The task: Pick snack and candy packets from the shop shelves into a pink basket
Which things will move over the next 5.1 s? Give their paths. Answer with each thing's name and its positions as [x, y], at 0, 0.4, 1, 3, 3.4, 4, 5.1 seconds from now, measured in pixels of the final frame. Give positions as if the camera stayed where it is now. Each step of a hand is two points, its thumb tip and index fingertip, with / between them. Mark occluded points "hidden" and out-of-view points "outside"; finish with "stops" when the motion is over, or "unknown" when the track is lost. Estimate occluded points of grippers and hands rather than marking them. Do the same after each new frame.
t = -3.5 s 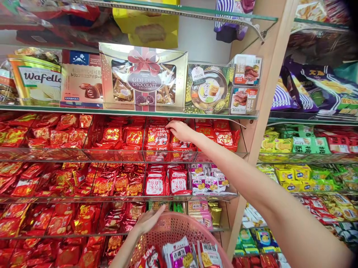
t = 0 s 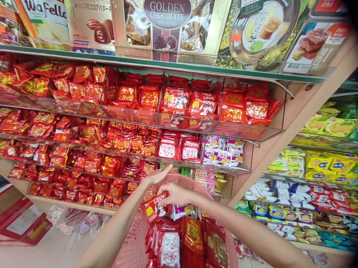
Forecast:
pink perforated plastic basket: [175, 227] [174, 227] [177, 228] [180, 201] hidden hidden [174, 220]
red LOVE snack packet: [176, 100] [176, 100] [176, 100] [176, 100] [176, 100] [174, 100] [196, 111]
left hand: [170, 166]/[167, 170] [171, 167]/[167, 173] [172, 166]/[168, 171] [168, 167]/[167, 178] unknown
right hand: [159, 207]/[158, 201] [158, 204]/[156, 198] [148, 225]/[149, 211] [161, 130]/[156, 137] [182, 94]/[176, 84] [182, 97]/[177, 85] [206, 116]/[202, 102]

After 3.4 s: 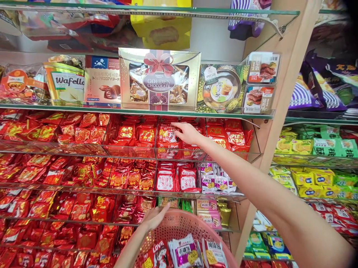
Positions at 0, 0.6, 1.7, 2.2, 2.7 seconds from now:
red LOVE snack packet: [168, 135] [169, 135] [189, 148] [161, 260] [156, 267]
right hand: [176, 132]/[171, 123] [176, 134]/[171, 124] [197, 153]/[192, 143] [171, 251]/[167, 243] [161, 262]/[154, 253]

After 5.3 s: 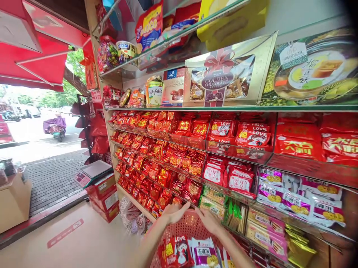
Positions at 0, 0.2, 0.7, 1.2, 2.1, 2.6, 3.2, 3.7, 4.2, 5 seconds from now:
pink perforated plastic basket: [190, 244] [179, 233] [140, 222] [115, 218] [108, 195] [111, 189] [114, 182] [108, 182] [105, 185] [100, 186]
red LOVE snack packet: [176, 252] [166, 244] [124, 231] [97, 226] [96, 202] [95, 193] [108, 179] stops
right hand: [197, 207]/[198, 216] [186, 206]/[188, 215] [149, 198]/[152, 206] [124, 195]/[128, 202] [107, 179]/[111, 184] [113, 171]/[117, 177] [125, 164]/[128, 170] [126, 163]/[130, 168] [125, 164]/[129, 170] [124, 165]/[129, 171]

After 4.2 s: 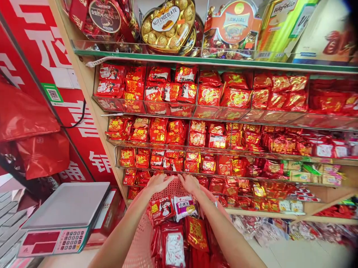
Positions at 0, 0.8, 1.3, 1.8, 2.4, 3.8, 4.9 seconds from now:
pink perforated plastic basket: [176, 227] [173, 238] [181, 238] [184, 244] [202, 239] [252, 249] [293, 259]
red LOVE snack packet: [161, 209] [162, 211] [164, 212] [169, 214] [186, 210] [232, 210] [271, 216]
left hand: [174, 176]/[168, 181] [176, 179]/[170, 184] [179, 181]/[172, 185] [186, 184]/[179, 187] [202, 180]/[193, 182] [240, 182]/[234, 183] [264, 188]/[250, 190]
right hand: [179, 174]/[182, 179] [182, 176]/[185, 181] [185, 178]/[188, 183] [192, 182]/[194, 187] [207, 179]/[209, 184] [257, 186]/[256, 193] [305, 199]/[301, 207]

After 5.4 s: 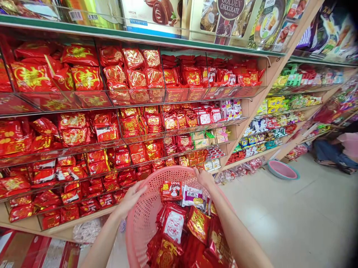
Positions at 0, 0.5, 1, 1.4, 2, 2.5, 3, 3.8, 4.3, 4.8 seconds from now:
pink perforated plastic basket: [182, 222] [181, 222] [182, 222] [168, 225] [159, 230] [162, 236] [161, 235] [160, 224] stops
red LOVE snack packet: [172, 191] [172, 189] [176, 185] [171, 187] [169, 191] stops
right hand: [195, 167]/[198, 174] [195, 168]/[198, 173] [204, 172]/[209, 178] [202, 180]/[202, 181] [203, 196]/[203, 197] [205, 208]/[205, 204] [204, 218]/[199, 202] stops

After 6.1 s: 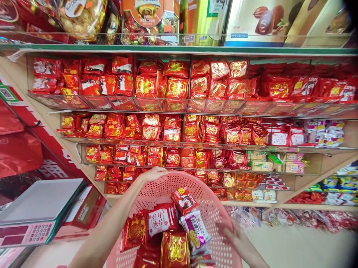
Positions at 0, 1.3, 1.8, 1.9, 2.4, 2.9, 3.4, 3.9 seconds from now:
pink perforated plastic basket: [173, 227] [146, 201] [143, 201] [142, 200] [135, 199] [134, 198] [120, 192] [117, 190]
red LOVE snack packet: [185, 201] [155, 187] [151, 187] [150, 187] [144, 188] [142, 186] [129, 178] [128, 175]
left hand: [170, 173]/[169, 177] [142, 164]/[143, 168] [138, 165]/[140, 169] [138, 164]/[138, 169] [131, 165]/[132, 171] [127, 165]/[127, 171] [116, 158]/[120, 162] [118, 155]/[120, 160]
right hand: [222, 224]/[219, 215] [188, 203]/[190, 200] [182, 202]/[182, 201] [181, 201]/[182, 200] [177, 200]/[178, 199] [171, 179]/[175, 172] [130, 124]/[130, 116] [132, 118]/[133, 118]

